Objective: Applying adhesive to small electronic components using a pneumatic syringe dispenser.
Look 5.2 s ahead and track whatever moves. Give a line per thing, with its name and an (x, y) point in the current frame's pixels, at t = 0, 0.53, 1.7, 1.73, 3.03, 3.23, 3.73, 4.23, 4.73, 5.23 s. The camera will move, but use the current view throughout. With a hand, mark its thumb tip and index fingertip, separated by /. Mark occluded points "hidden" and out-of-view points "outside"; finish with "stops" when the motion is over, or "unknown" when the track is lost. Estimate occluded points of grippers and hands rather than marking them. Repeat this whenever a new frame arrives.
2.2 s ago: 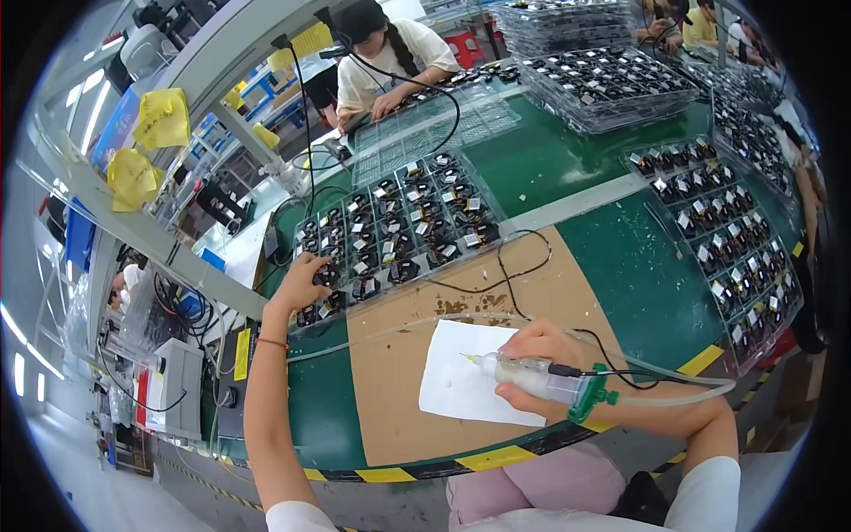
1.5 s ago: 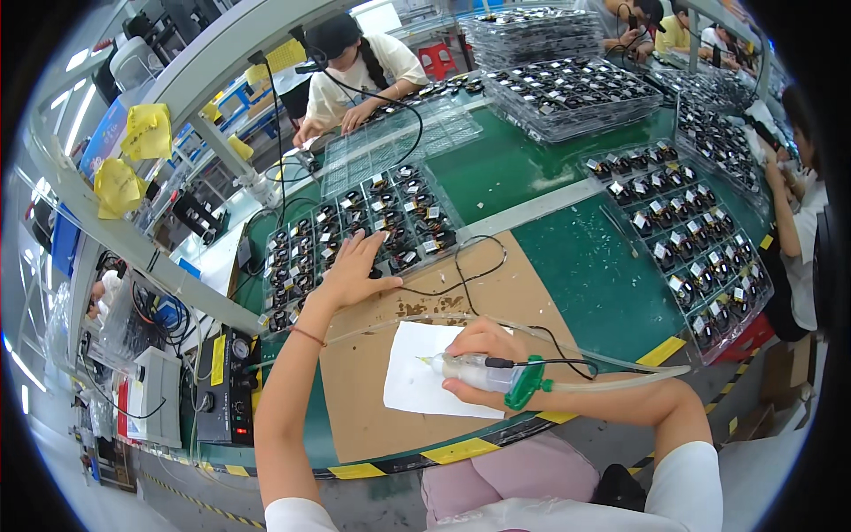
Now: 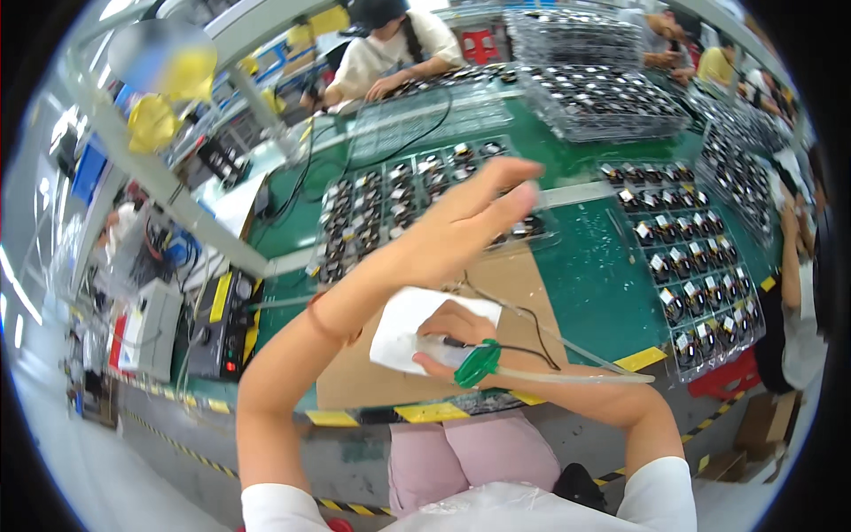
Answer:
glue syringe dispenser with green cap: (459, 356) (460, 345) (464, 322) (465, 322) (439, 297) (444, 300) (451, 305) (449, 300) (465, 310) (476, 325)
left hand: (537, 216)/(529, 184) outside (534, 520)/(550, 497) (554, 514)/(573, 486) (552, 503)/(545, 498) (548, 516)/(540, 517) outside outside/(368, 531) (499, 525)/(515, 508) (482, 515)/(501, 493)
right hand: (421, 356)/(424, 334) (429, 351)/(432, 328) (430, 325)/(437, 304) (430, 324)/(437, 303) (415, 328)/(423, 308) (420, 330)/(432, 314) (425, 331)/(431, 315) (417, 323)/(430, 309) (426, 331)/(447, 323) (431, 332)/(440, 303)

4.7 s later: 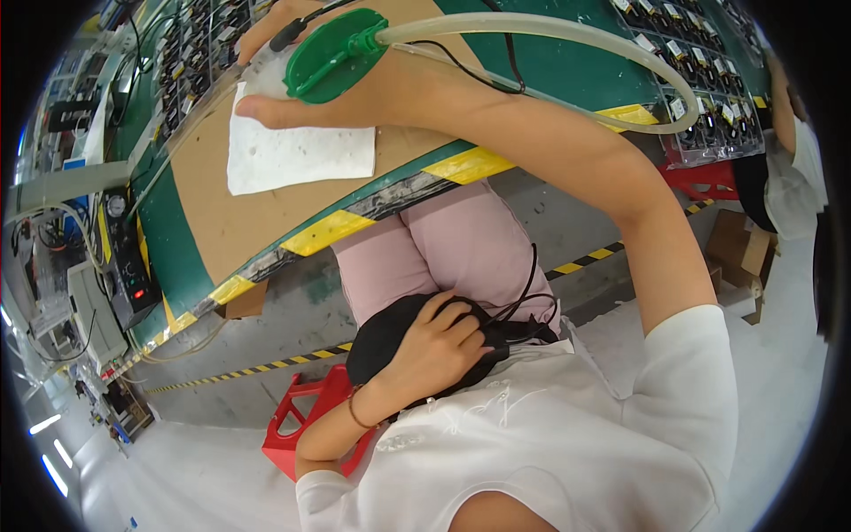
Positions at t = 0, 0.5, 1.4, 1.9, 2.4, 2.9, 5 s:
glue syringe dispenser with green cap: (303, 64) (328, 78) (321, 75) (298, 101) (320, 83) (312, 96) (320, 49)
round black electronic component: (190, 88) (190, 88) (190, 88) (164, 100) (125, 133) (91, 145) (222, 211)
left hand: (477, 352)/(489, 327) (451, 348)/(464, 313) (207, 85)/(192, 102) (189, 105)/(181, 111) (143, 123)/(151, 111) (123, 131)/(123, 115) (266, 254)/(281, 174)
right hand: (252, 119)/(281, 93) (266, 118)/(258, 71) (283, 111)/(288, 73) (257, 133)/(262, 93) (275, 118)/(275, 74) (284, 108)/(278, 78) (264, 91)/(270, 54)

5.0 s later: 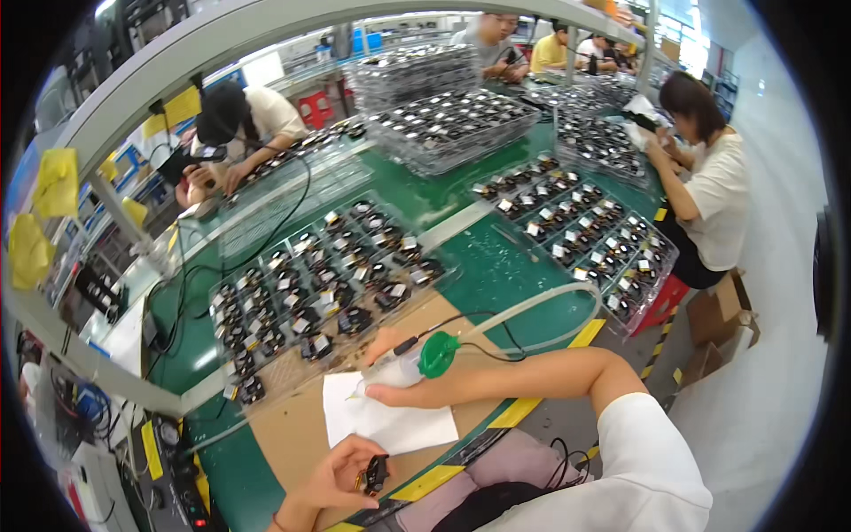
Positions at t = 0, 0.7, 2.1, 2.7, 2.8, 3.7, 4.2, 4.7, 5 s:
glue syringe dispenser with green cap: (407, 366) (420, 380) (439, 480) stops
round black electronic component: (374, 475) (411, 490) (403, 470) (409, 468) (408, 468) (403, 466) stops
left hand: (379, 507)/(381, 451) (407, 519)/(401, 478) (409, 494)/(377, 462) (410, 493)/(383, 462) (410, 492)/(382, 461) (408, 491)/(375, 456) stops
right hand: (371, 394)/(370, 367) (391, 405)/(386, 379) (436, 502)/(425, 474) (434, 504)/(428, 490) (434, 504)/(428, 491) (430, 505)/(431, 493) (433, 512)/(428, 497) (438, 511)/(433, 497) (431, 501)/(431, 491)

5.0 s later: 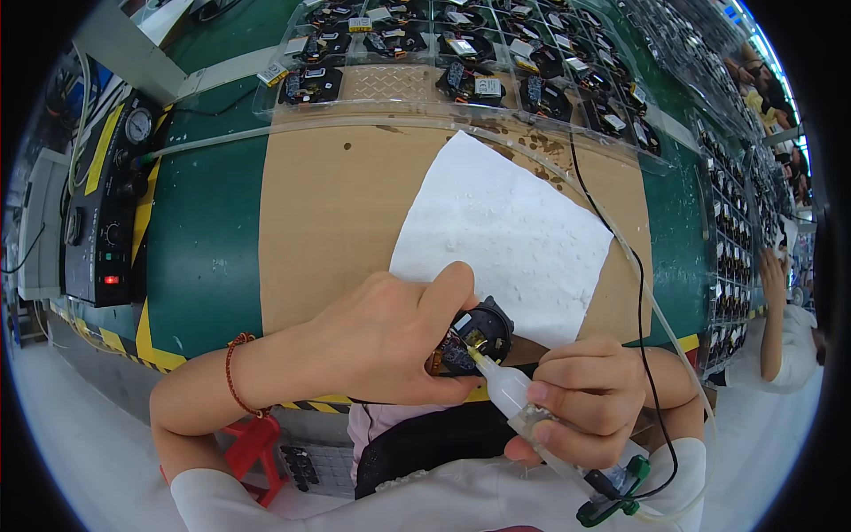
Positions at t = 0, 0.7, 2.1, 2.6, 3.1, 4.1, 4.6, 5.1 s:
glue syringe dispenser with green cap: (552, 428) (585, 399) (624, 345) (625, 347) (621, 352) (615, 347) (610, 347) (605, 348)
left hand: (468, 381)/(460, 306) (459, 386)/(463, 311) (450, 393)/(458, 311) (448, 390)/(459, 314) (446, 391)/(465, 318) (447, 385)/(472, 316) stops
right hand: (507, 434)/(540, 434) (529, 426)/(570, 384) (566, 381)/(605, 307) (566, 381)/(605, 309) (561, 387)/(604, 313) (552, 383)/(594, 309) (544, 381)/(589, 308) (538, 388)/(587, 314)

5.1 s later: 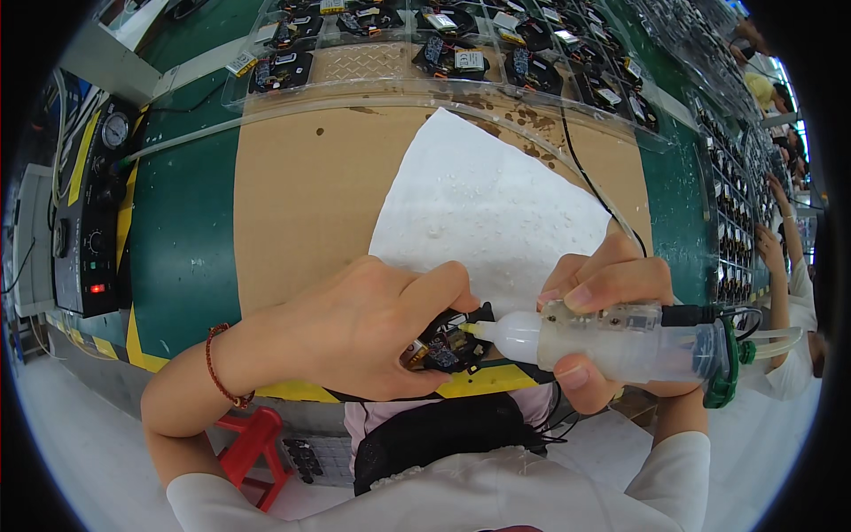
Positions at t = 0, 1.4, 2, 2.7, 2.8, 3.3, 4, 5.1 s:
round black electronic component: (451, 340) (440, 289) (439, 290) stops
left hand: (438, 378)/(461, 306) (439, 299)/(430, 255) (443, 298)/(425, 264) (441, 296)/(428, 259) (440, 298)/(431, 253) (444, 297)/(426, 262) (442, 301)/(434, 256) (443, 301)/(429, 268)
right hand: (531, 385)/(584, 303) (536, 404)/(587, 322) (529, 391)/(581, 310) (534, 390)/(587, 309) (536, 390)/(583, 306) (542, 384)/(589, 305) (542, 390)/(589, 305) (545, 369)/(595, 281)

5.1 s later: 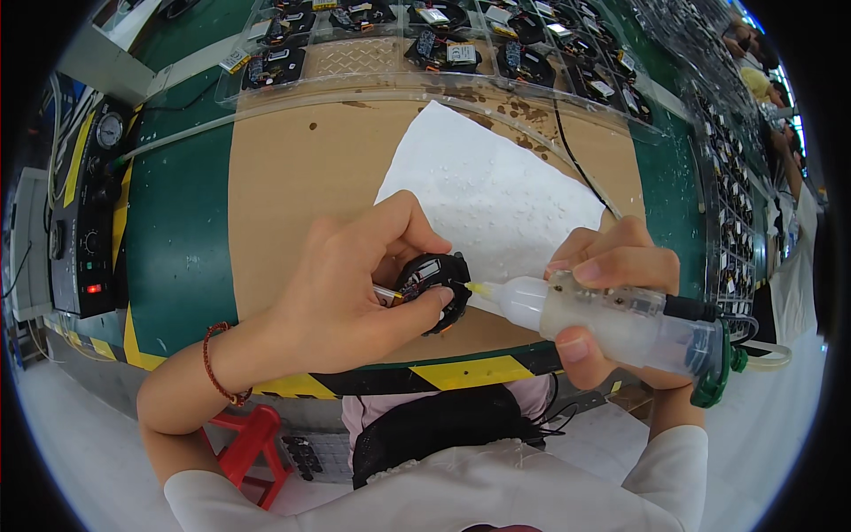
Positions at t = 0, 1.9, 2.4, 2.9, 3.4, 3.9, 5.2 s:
glue syringe dispenser with green cap: (605, 321) (622, 315) (616, 316) (616, 327) (612, 328) (619, 327) (621, 241)
round black electronic component: (433, 289) (430, 296) (427, 295) (431, 300) (429, 301) (422, 293) (346, 46)
left hand: (439, 293)/(424, 260) (433, 302)/(424, 263) (431, 304)/(423, 265) (435, 305)/(426, 266) (432, 308)/(424, 270) (430, 301)/(417, 263) (356, 28)/(361, 20)
right hand: (541, 360)/(591, 271) (529, 341)/(585, 261) (528, 341)/(582, 262) (528, 346)/(577, 271) (533, 350)/(580, 275) (542, 356)/(595, 276) (562, 241)/(601, 193)

